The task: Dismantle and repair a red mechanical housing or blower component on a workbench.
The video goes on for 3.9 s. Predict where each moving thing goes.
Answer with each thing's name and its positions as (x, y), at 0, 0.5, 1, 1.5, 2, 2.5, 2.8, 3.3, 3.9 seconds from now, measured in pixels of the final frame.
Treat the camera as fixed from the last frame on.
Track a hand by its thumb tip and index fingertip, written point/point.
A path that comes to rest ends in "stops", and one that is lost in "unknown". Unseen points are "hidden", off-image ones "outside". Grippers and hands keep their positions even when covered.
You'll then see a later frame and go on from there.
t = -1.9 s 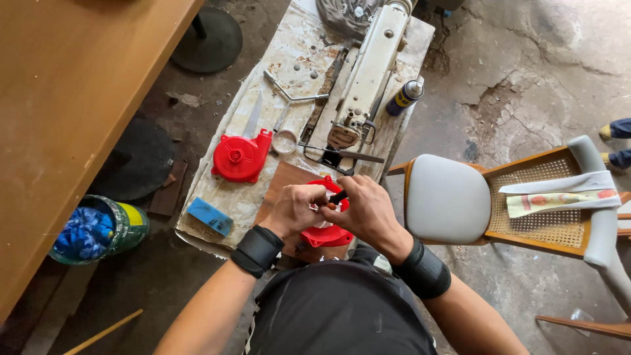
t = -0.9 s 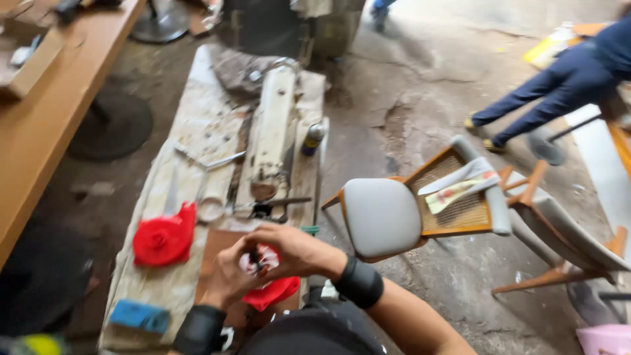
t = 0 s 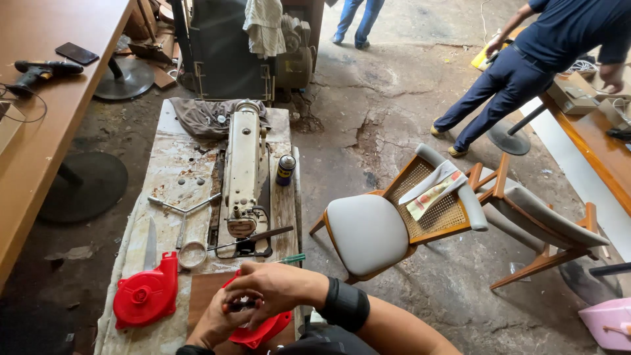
pliers with orange and black handles: (240, 305) (239, 304) (245, 305) hidden hidden hidden hidden (254, 298) (261, 284)
left hand: (258, 314)/(259, 301) (255, 302)/(255, 283) (268, 317)/(259, 285) (263, 301)/(245, 287) (261, 301)/(249, 283) (264, 313)/(260, 280) (264, 307)/(252, 289) (265, 308)/(265, 280) (274, 306)/(269, 272)
right hand: (250, 322)/(228, 297) (230, 325)/(261, 300) (249, 330)/(250, 292) (235, 311)/(243, 283) (238, 292)/(248, 290) (260, 327)/(260, 305) (259, 312)/(232, 287) (267, 294)/(234, 291) (245, 308)/(266, 285)

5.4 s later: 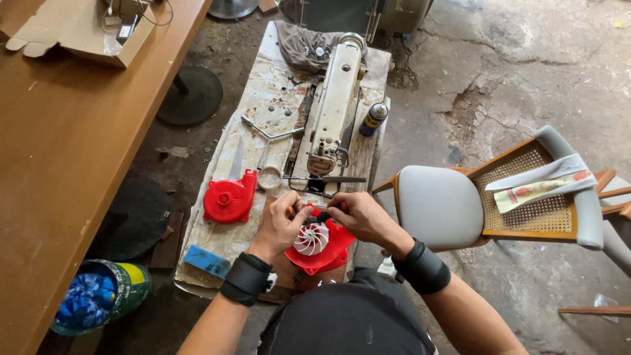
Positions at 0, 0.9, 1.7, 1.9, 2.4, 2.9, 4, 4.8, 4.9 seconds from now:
pliers with orange and black handles: (311, 217) (305, 224) (310, 221) (311, 221) (307, 220) hidden (320, 208) stops
left hand: (310, 206)/(297, 211) (309, 217)/(301, 219) (322, 240)/(320, 207) (322, 242)/(315, 206) (327, 228)/(306, 212) (322, 226)/(314, 218) (321, 215)/(312, 215) (313, 233)/(306, 223) (313, 229)/(308, 223)
right hand: (329, 211)/(330, 209) (316, 222)/(325, 222) (315, 231)/(315, 212) (318, 238)/(310, 209) (319, 226)/(301, 205) (300, 225)/(315, 211) (303, 219)/(326, 204) (326, 203)/(347, 195) (328, 202)/(348, 195)

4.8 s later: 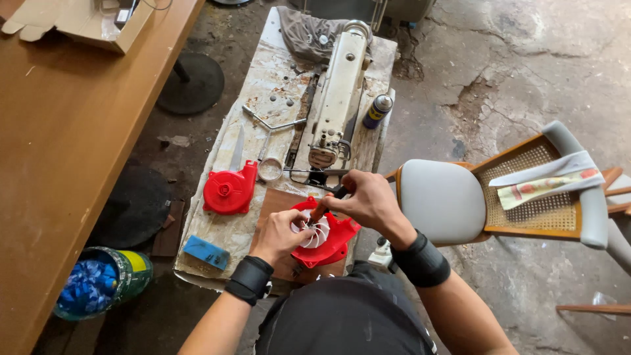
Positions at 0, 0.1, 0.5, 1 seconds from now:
pliers with orange and black handles: (323, 206) (322, 209) (338, 209) (334, 232)
left hand: (312, 229)/(306, 219) (313, 226)/(308, 219) (317, 225)/(313, 223) (302, 239)/(303, 233)
right hand: (326, 200)/(348, 192) (329, 199)/(349, 192) (353, 197)/(360, 190) (337, 238)/(333, 234)

